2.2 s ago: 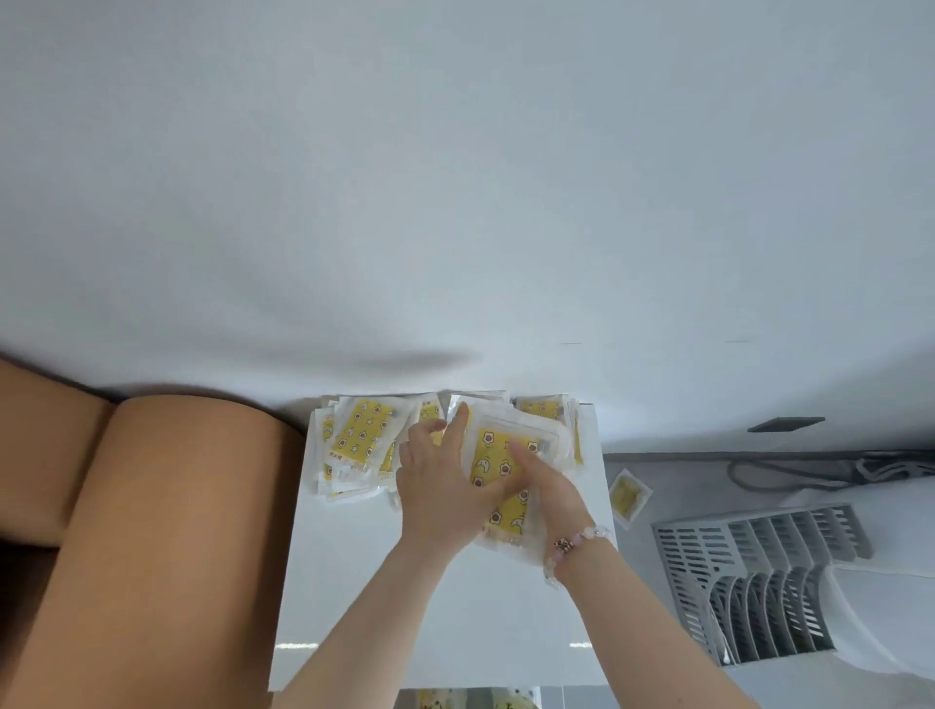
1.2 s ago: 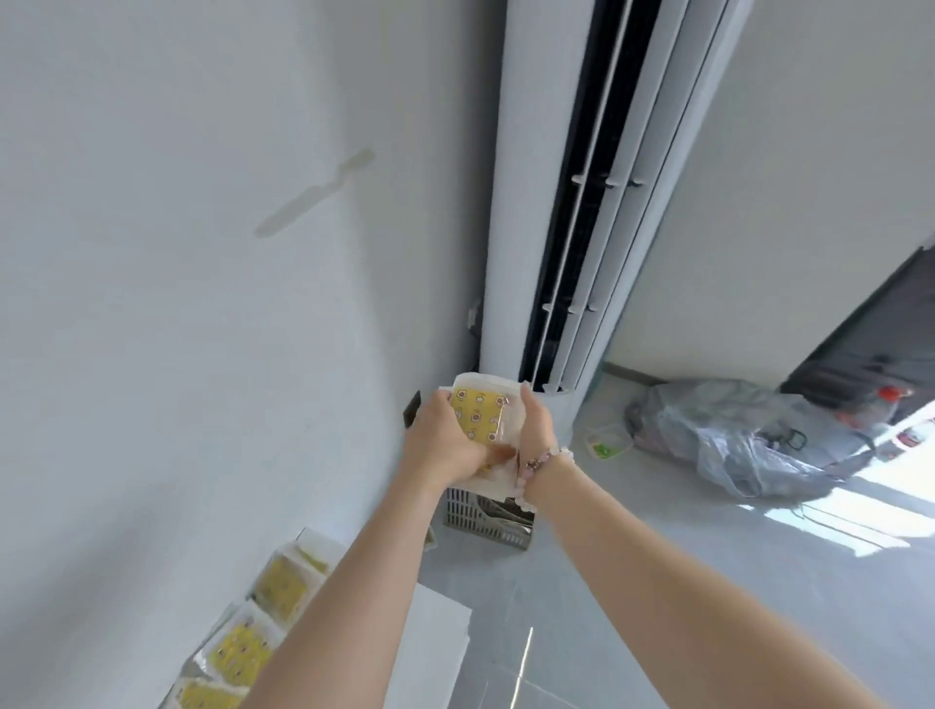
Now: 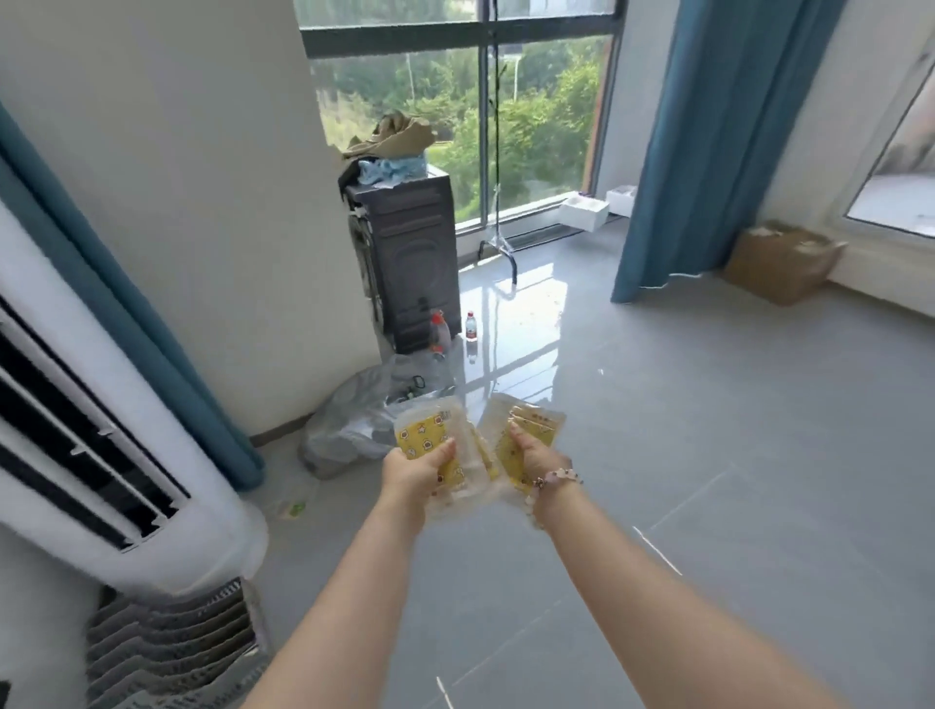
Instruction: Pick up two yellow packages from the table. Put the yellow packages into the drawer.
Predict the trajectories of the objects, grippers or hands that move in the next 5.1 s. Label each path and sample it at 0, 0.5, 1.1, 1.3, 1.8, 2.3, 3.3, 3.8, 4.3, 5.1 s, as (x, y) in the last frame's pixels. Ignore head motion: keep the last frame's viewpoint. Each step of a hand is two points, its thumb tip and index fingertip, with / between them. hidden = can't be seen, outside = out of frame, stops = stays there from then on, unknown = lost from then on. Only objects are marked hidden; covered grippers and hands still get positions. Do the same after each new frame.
yellow patterned packet bundle: (437, 450) (761, 451) outside outside outside hidden hidden outside outside outside
yellow patterned packet bundle: (524, 440) (872, 496) outside outside hidden hidden hidden hidden outside outside
left hand: (457, 447)/(453, 447) (772, 455)/(768, 450) outside outside outside unknown
right hand: (502, 421)/(510, 451) (862, 465)/(873, 508) outside outside unknown

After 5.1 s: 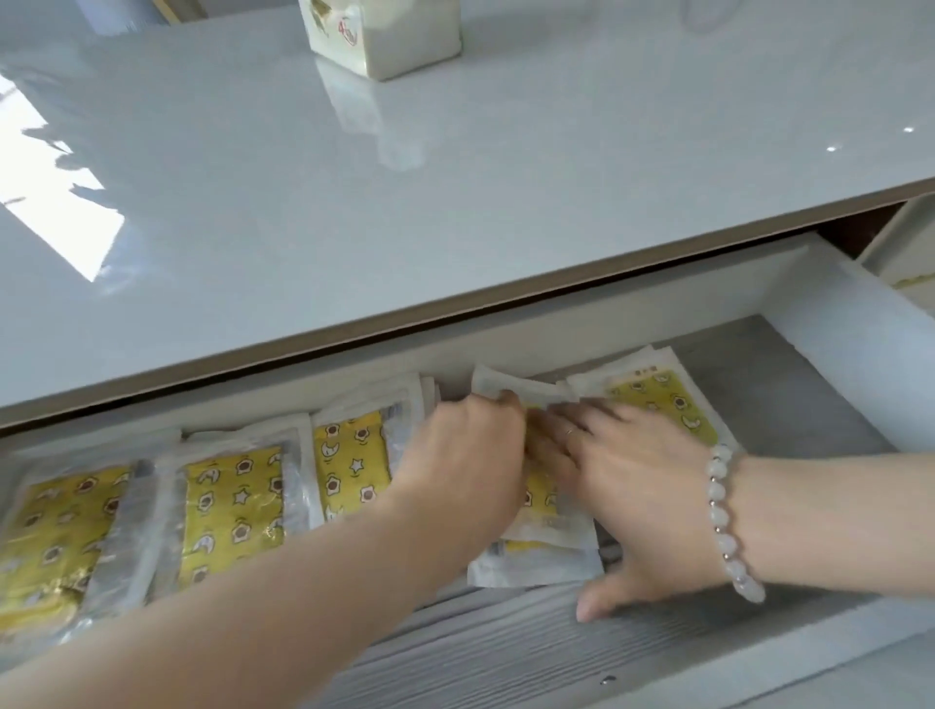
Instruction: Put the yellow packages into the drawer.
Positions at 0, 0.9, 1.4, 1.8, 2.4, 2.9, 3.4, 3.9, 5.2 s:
yellow patterned packet bundle: (535, 482) (503, 442) (495, 432) (539, 492) hidden hidden hidden hidden hidden
yellow patterned packet bundle: (657, 406) (657, 421) (654, 401) (631, 390) (512, 439) (505, 433) hidden hidden hidden
left hand: (513, 421)/(504, 399) (587, 537)/(593, 422) (527, 491)/(580, 414) (599, 517)/(512, 474) (488, 534)/(501, 501) (556, 525)/(547, 458) (586, 375)/(542, 346) unknown
right hand: (556, 607)/(512, 418) (641, 421)/(707, 372) (648, 428)/(677, 422) (615, 395)/(639, 417) (532, 437)/(577, 449) (546, 452)/(520, 412) (567, 307)/(615, 345) unknown

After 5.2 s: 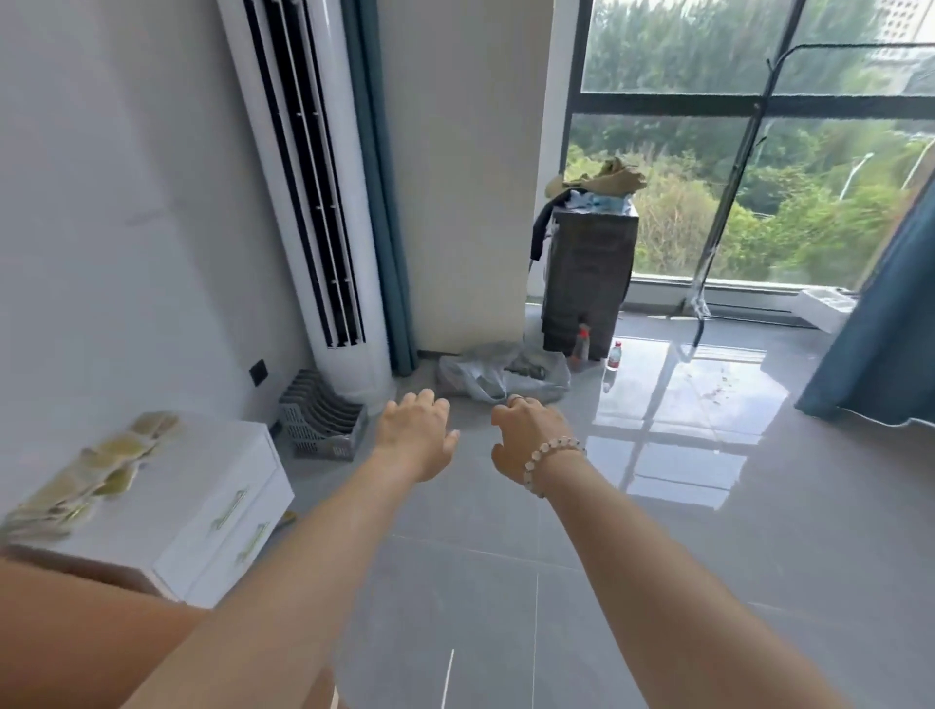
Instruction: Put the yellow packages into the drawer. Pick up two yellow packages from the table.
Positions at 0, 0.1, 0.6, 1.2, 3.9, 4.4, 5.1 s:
yellow packets in white wrappers: hidden hidden (275, 445) (275, 445) hidden (265, 451) (169, 444)
left hand: (456, 422)/(438, 406) (435, 409)/(419, 397) (401, 336)/(386, 336) (245, 339)/(228, 343) unknown
right hand: (496, 430)/(492, 408) (473, 409)/(473, 395) (422, 337)/(417, 332) (274, 331)/(268, 332) unknown

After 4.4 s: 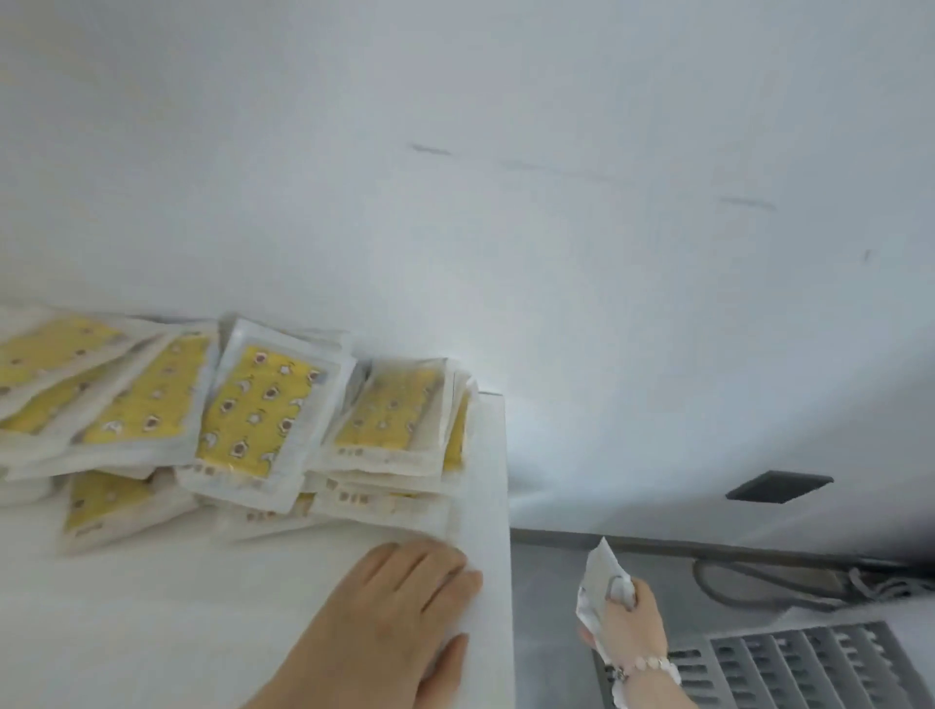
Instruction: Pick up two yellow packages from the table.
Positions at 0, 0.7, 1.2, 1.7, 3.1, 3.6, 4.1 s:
yellow packets in white wrappers: (603, 589) (437, 472) (279, 622) (257, 699) outside outside (217, 652)
yellow patterned packet: hidden hidden hidden hidden (382, 386) (409, 387) (103, 574)
left hand: (460, 637)/(472, 578) (384, 261)/(440, 296) (2, 551)/(78, 527) (28, 635)/(91, 614) (67, 550)/(120, 552) (55, 618)/(117, 624) (105, 556)/(175, 575)
right hand: (594, 596)/(601, 583) (412, 383)/(417, 243) (353, 330)/(418, 328) (339, 384)/(418, 413) (388, 359)/(447, 381) (402, 386)/(427, 415) (93, 639)/(157, 608)

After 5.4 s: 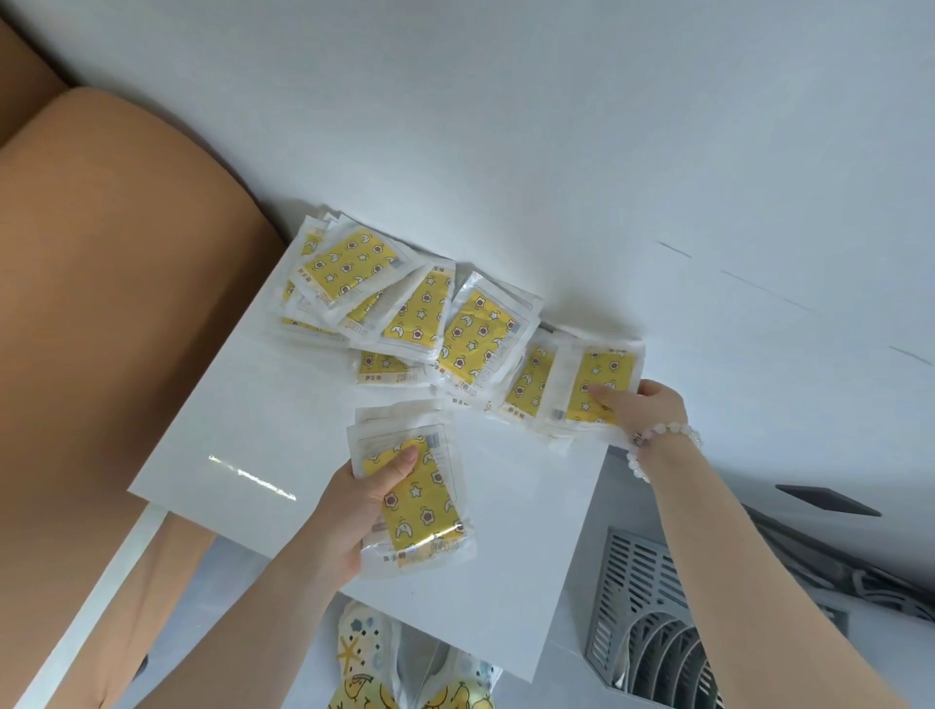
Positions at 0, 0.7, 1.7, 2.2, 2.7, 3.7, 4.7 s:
yellow packets in white wrappers: (412, 493) (413, 441) (152, 514) hidden hidden hidden hidden
yellow packets in white wrappers: (599, 386) (476, 513) (423, 508) hidden hidden hidden hidden
left hand: (422, 449)/(423, 452) (457, 452)/(455, 441) (147, 466)/(193, 445) unknown
right hand: (588, 388)/(598, 394) (451, 498)/(477, 478) (349, 502)/(392, 459) unknown

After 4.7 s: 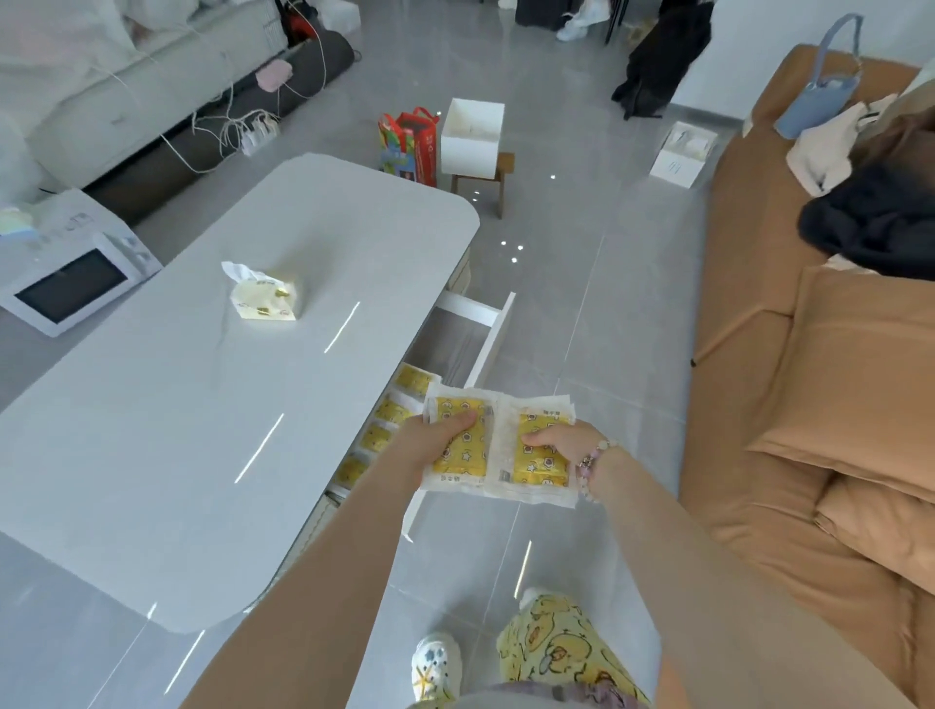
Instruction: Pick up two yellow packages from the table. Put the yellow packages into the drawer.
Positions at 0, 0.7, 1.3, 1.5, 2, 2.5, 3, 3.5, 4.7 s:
yellow packets in white wrappers: (462, 440) (527, 288) (482, 293) (469, 306) (447, 352) (436, 358) (426, 358) (417, 363) (430, 372)
yellow packets in white wrappers: (539, 449) (574, 288) (520, 294) (502, 298) (459, 335) (443, 341) (446, 338) (455, 345) (455, 345)
left hand: (480, 413)/(470, 420) (537, 268)/(528, 285) (481, 277)/(481, 291) (464, 290)/(464, 305) (437, 335)/(421, 365) (428, 345)/(425, 358) (420, 341)/(413, 356) (414, 359)/(412, 360) (421, 357)/(408, 354)
right hand: (512, 441)/(524, 444) (561, 276)/(571, 281) (506, 286)/(513, 291) (486, 289)/(494, 297) (448, 337)/(451, 335) (436, 349)/(434, 343) (429, 335)/(423, 327) (430, 350)/(431, 350) (427, 347)/(426, 353)

